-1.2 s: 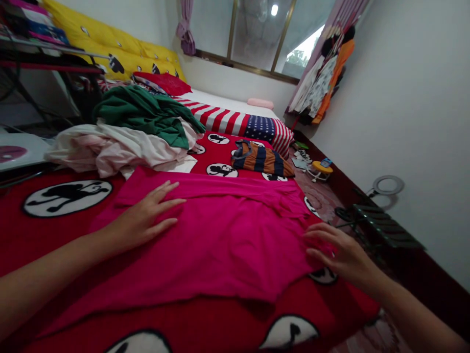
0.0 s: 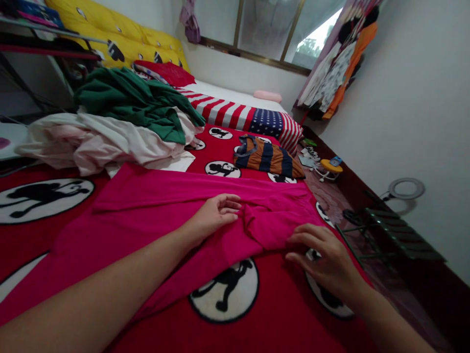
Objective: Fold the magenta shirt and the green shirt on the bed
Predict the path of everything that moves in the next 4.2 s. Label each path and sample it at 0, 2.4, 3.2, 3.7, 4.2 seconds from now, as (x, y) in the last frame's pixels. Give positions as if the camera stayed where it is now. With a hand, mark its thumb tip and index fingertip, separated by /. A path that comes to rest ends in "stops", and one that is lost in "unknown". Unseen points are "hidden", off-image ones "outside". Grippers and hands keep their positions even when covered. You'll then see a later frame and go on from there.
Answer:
magenta shirt: (198, 221) (214, 214) (213, 202) (214, 205) (215, 210)
left hand: (242, 219)/(241, 201) (106, 185)/(105, 184) (221, 231)/(232, 216) (212, 229)/(219, 227) (208, 237)/(212, 238)
right hand: (287, 252)/(289, 244) (332, 208)/(327, 211) (281, 211)/(282, 210) (331, 245)/(336, 247) unknown

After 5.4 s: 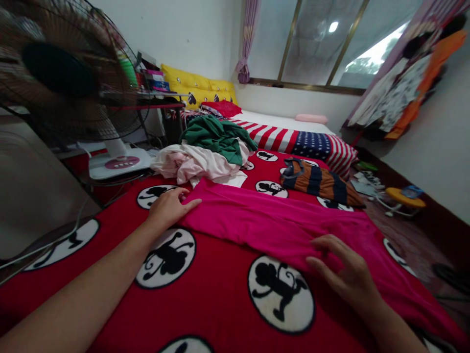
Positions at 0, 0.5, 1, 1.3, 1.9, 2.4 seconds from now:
magenta shirt: (283, 227) (284, 224) (325, 231) (314, 229) (337, 246) (338, 243)
left hand: (201, 202)/(189, 194) (200, 198)/(193, 194) (305, 205)/(297, 193) (266, 199)/(261, 195) (284, 230)/(287, 220) (289, 251)/(296, 246)
right hand: (308, 254)/(310, 244) (297, 263)/(294, 263) (311, 214)/(296, 210) (337, 225)/(338, 211) (415, 243)/(430, 228) (353, 230)/(366, 222)

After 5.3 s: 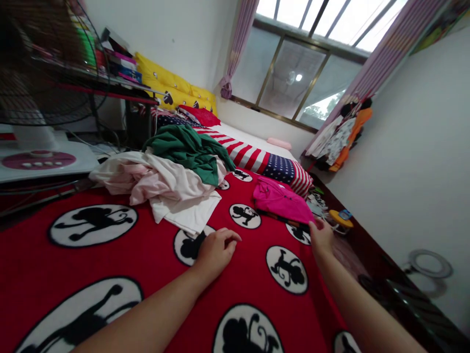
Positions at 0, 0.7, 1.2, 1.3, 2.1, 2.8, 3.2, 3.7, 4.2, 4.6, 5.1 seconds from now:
green shirt: (189, 150) (189, 150) (189, 150) (189, 150) (189, 150) (201, 146) (237, 252) (222, 258) (236, 274) (241, 293) (252, 297)
left hand: (232, 242)/(241, 242) (231, 244)/(240, 246) (233, 244)/(241, 245) (232, 245)/(241, 246) (219, 199)/(226, 197) (179, 115)/(180, 113) (235, 324)/(257, 307) outside (225, 326)/(245, 292) (232, 306)/(242, 302) (209, 290)/(224, 262)

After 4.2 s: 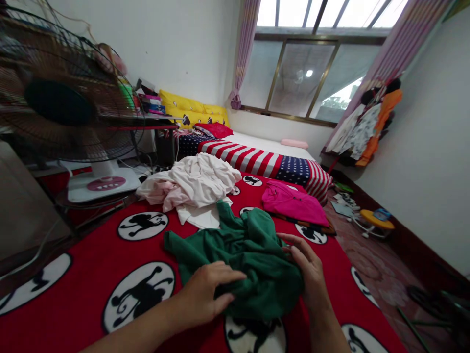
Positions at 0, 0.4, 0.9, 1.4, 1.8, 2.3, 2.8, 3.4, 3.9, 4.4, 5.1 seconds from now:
green shirt: (242, 263) (247, 278) (259, 284) (189, 252) (187, 251) (211, 279) (210, 271) (206, 266) (272, 301) (273, 263) (252, 260)
left hand: (233, 299)/(248, 275) (235, 281)/(244, 280) (222, 274)/(234, 254) (158, 208)/(155, 195) (218, 303)/(234, 293) (231, 298)/(241, 279) outside/(232, 297) (157, 339)/(195, 282) (144, 346)/(176, 302) (210, 187)/(211, 170) (162, 291)/(185, 275)
right hand: (290, 248)/(284, 238) (290, 247)/(287, 242) (312, 246)/(317, 237) (295, 242)/(299, 236) (270, 257)/(279, 234) (318, 250)/(313, 244) (315, 247)/(321, 239) (274, 257)/(290, 236) unknown

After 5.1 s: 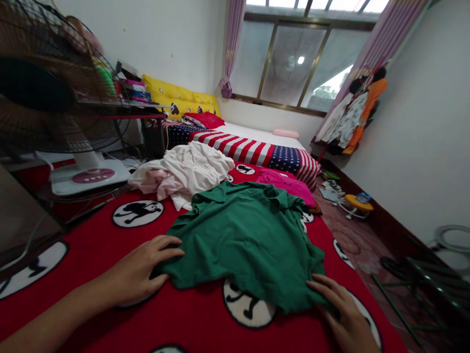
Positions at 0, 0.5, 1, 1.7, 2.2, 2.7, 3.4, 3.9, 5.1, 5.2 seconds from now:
green shirt: (246, 240) (239, 261) (234, 275) (236, 266) (219, 264) (219, 262) (219, 262) (219, 262) (223, 264) (223, 265)
left hand: (162, 271)/(184, 256) (121, 242)/(135, 249) unknown
right hand: (319, 301)/(308, 285) (364, 326)/(349, 312) (325, 323)/(310, 296) (290, 197)/(290, 192) (247, 224)/(246, 219) stops

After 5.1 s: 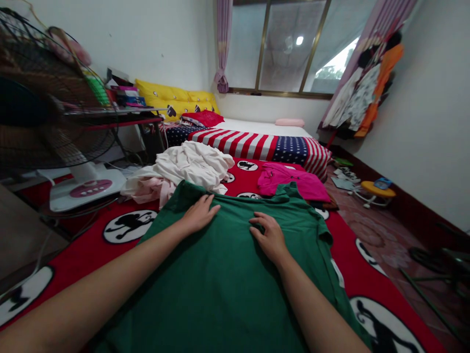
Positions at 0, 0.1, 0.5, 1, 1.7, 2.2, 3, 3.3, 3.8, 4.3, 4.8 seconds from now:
green shirt: (228, 275) (228, 275) (232, 278) (237, 279) (239, 272) (235, 267) (232, 270) (234, 279) (237, 297) (238, 290) (239, 282)
left hand: (220, 208)/(216, 197) (221, 205)/(215, 196) (245, 220)/(244, 207) unknown
right hand: (252, 228)/(249, 222) (252, 228)/(249, 222) (253, 228)/(249, 221) (270, 238)/(276, 220) (289, 202)/(292, 197) (271, 188)/(270, 183) (276, 188)/(276, 184) (283, 196)/(284, 189) (351, 263)/(345, 258) (310, 213)/(308, 208) (317, 211)/(318, 212)

